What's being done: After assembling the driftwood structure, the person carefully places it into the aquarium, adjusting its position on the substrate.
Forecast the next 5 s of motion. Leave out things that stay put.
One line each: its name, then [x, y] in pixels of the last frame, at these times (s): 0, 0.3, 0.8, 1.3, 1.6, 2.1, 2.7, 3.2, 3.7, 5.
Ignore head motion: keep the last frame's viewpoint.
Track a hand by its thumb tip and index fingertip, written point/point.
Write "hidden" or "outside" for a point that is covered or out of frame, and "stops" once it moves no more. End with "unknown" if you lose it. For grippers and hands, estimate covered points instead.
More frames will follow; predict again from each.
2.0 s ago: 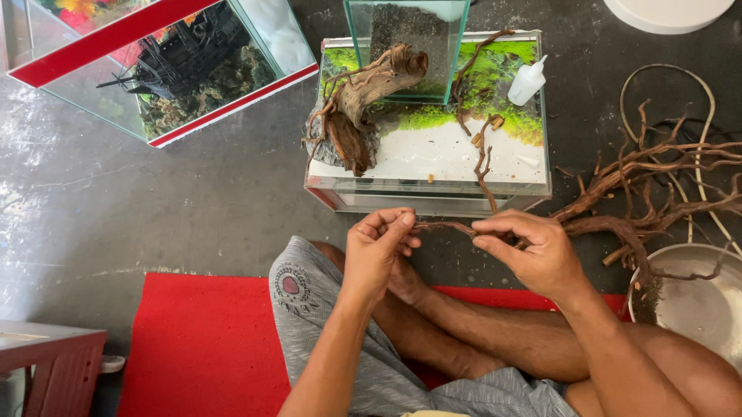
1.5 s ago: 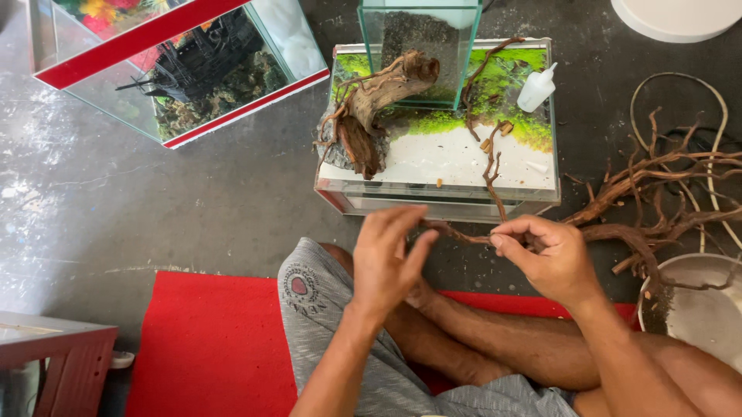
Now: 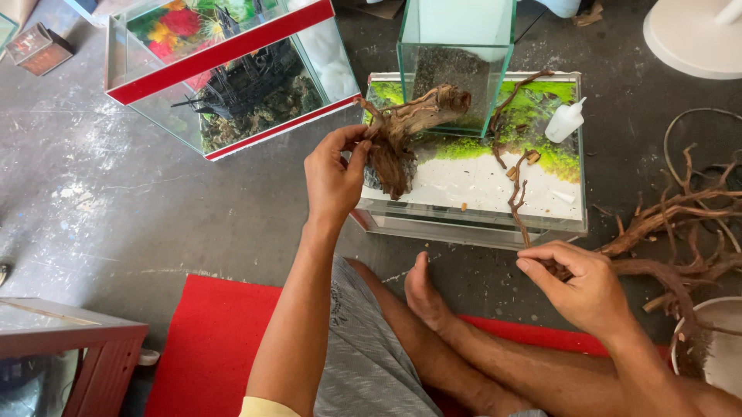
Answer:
short curved dark twig: [376, 118] [349, 116] [338, 119] [334, 120] [411, 178] [483, 166] [482, 166] [474, 171] stops
long thin forked twig: [514, 206] [514, 206] [514, 206] [514, 206] [514, 206] [514, 206] [520, 202] [485, 214] [354, 130] [376, 107]
left hand: [367, 150]/[367, 135] [360, 146]/[364, 131] [346, 133]/[345, 124] [357, 140]/[361, 125] [426, 203]/[422, 199] [473, 191]/[470, 182] [479, 183]/[478, 175] [505, 253]/[500, 243] [373, 161]/[372, 143] [374, 130]/[368, 117]
right hand: [525, 270]/[520, 267] [524, 271]/[520, 268] [523, 271]/[519, 267] [522, 270]/[519, 268] [528, 265]/[527, 260] [529, 256]/[543, 248] [534, 248]/[537, 245] [504, 278]/[513, 265] [505, 272]/[508, 257] [506, 274]/[509, 266]

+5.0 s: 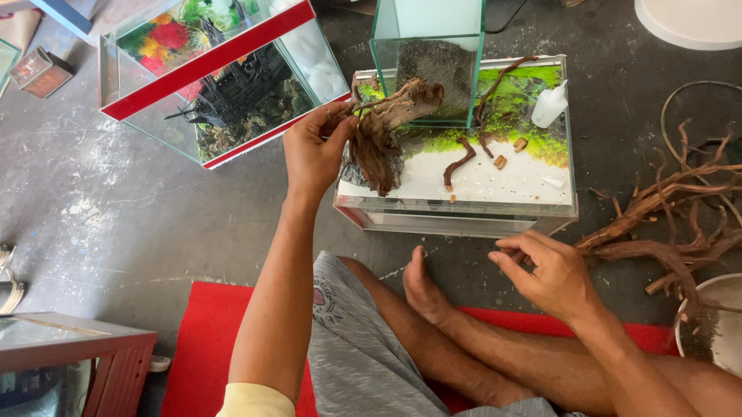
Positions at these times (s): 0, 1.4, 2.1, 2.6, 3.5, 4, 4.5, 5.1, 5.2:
long thin forked twig: [357, 104] [392, 77] [368, 214] [426, 241] [395, 186] [395, 183] [391, 181] [388, 208] [377, 218]
left hand: [355, 127]/[347, 114] [362, 121]/[362, 108] [377, 227]/[356, 226] [408, 264]/[372, 253] [399, 198]/[399, 198] [378, 199]/[380, 196] [362, 190]/[363, 190] [365, 214]/[364, 207] [372, 223]/[366, 211]
right hand: [497, 262]/[499, 254] [498, 264]/[501, 256] [472, 271]/[473, 247] [476, 255]/[467, 250] [422, 220]/[416, 204] [420, 204]/[418, 198] [413, 201]/[412, 194] [411, 233]/[415, 225] [401, 246]/[406, 238]

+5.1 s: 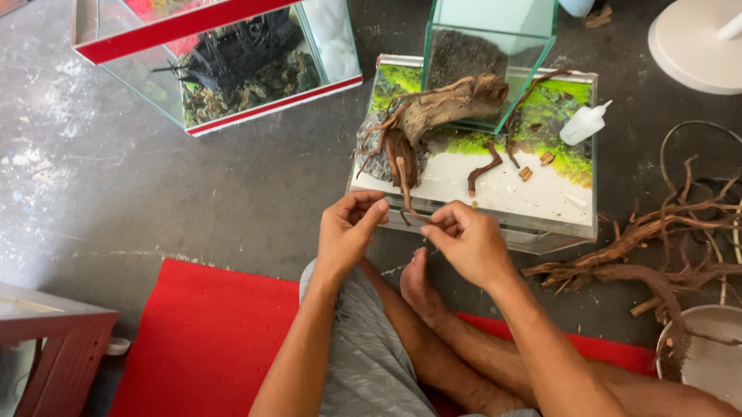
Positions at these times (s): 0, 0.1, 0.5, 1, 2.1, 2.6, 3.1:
long thin forked twig: [407, 206] [395, 217] [383, 199] [381, 196] [499, 191] [422, 175] [415, 175]
left hand: [386, 211]/[383, 203] [393, 221]/[385, 208] [390, 203]/[385, 196] [386, 194]/[383, 191] [386, 202]/[387, 207] stops
right hand: [430, 236]/[435, 228] [418, 249]/[424, 240] [397, 238]/[404, 231] [392, 232]/[398, 226] [510, 224]/[510, 215] [441, 203]/[441, 197] [430, 199]/[429, 194]

